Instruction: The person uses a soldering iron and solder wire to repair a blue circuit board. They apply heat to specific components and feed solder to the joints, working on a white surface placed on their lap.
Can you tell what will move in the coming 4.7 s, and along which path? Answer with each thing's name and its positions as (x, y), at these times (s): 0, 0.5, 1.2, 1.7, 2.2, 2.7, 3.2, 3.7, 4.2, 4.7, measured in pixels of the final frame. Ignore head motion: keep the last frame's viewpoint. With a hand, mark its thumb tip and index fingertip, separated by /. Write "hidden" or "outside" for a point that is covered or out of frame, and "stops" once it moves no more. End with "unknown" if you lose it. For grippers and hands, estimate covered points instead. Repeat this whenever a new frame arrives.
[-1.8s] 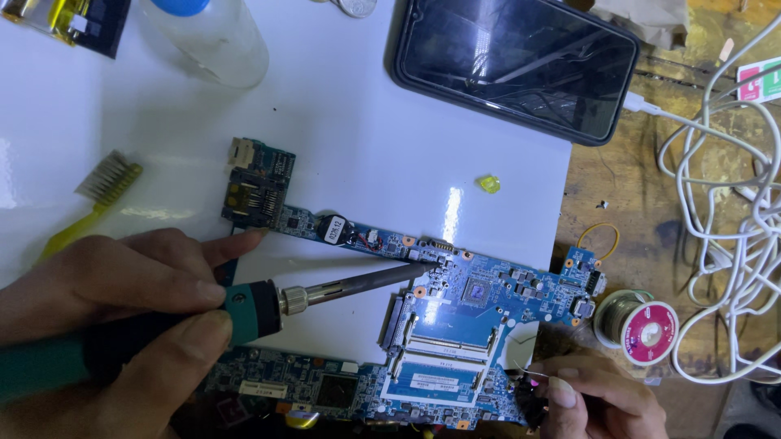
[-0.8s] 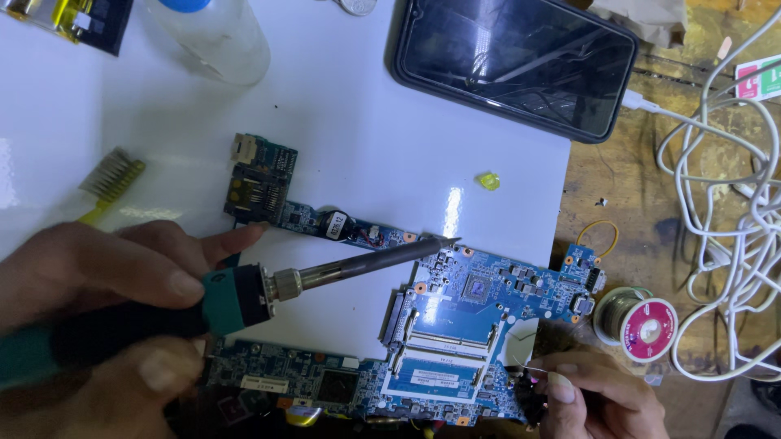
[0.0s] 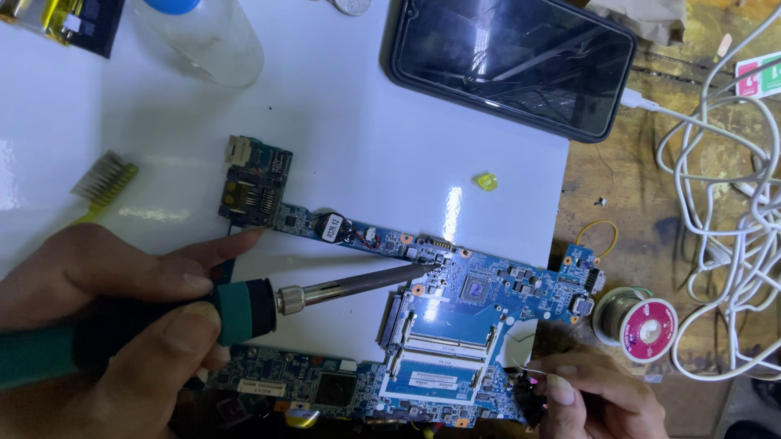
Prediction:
teal and black soldering iron: (239, 311) (240, 311) (237, 318) (240, 310) (240, 316) (238, 320) (238, 321) (212, 304) (202, 333) (187, 347)
left hand: (190, 300)/(188, 291) (191, 302)/(193, 300) (206, 275)/(227, 277) (200, 277)/(217, 274) (200, 292)/(207, 316) (186, 282)/(198, 296) (185, 287)/(199, 319) (177, 238)/(188, 267) (148, 301)/(175, 297) (135, 312)/(169, 261)
right hand: (563, 377)/(574, 368) (566, 377)/(580, 368) (564, 379)/(580, 370) (564, 377)/(575, 368) (564, 378)/(577, 370) (563, 378)/(573, 369) (563, 376)/(575, 367) (563, 372)/(575, 367) (558, 374)/(574, 368) (546, 375)/(567, 371)

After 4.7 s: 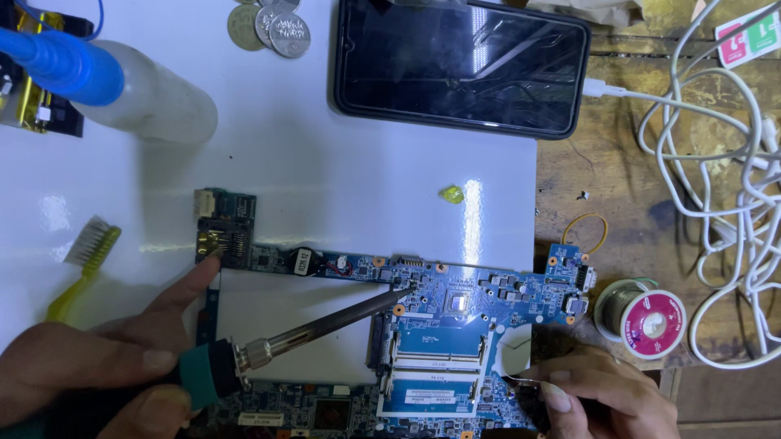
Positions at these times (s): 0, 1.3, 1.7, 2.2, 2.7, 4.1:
left hand: (156, 347)/(187, 293) (155, 349)/(182, 305) (154, 350)/(187, 308) (154, 348)/(174, 341) (153, 347)/(165, 352) (155, 352)/(174, 335)
right hand: (552, 379)/(574, 375) (549, 379)/(569, 371) (551, 378)/(569, 373) (548, 382)/(550, 383) (546, 381)/(551, 382) (550, 379)/(560, 380)

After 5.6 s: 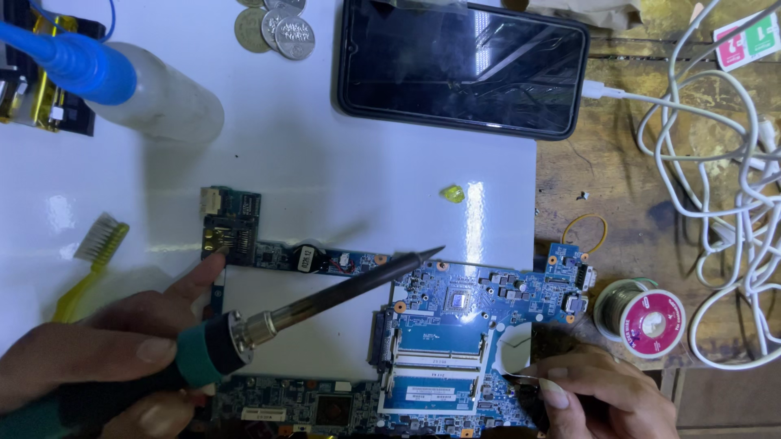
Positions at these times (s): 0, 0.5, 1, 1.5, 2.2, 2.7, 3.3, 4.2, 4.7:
left hand: (163, 350)/(169, 330) (172, 362)/(159, 336) (179, 358)/(159, 340) (187, 353)/(158, 335) (188, 350)/(163, 332) (159, 357)/(156, 351) (184, 356)/(161, 339) (190, 362)/(161, 346) (184, 355)/(172, 346)

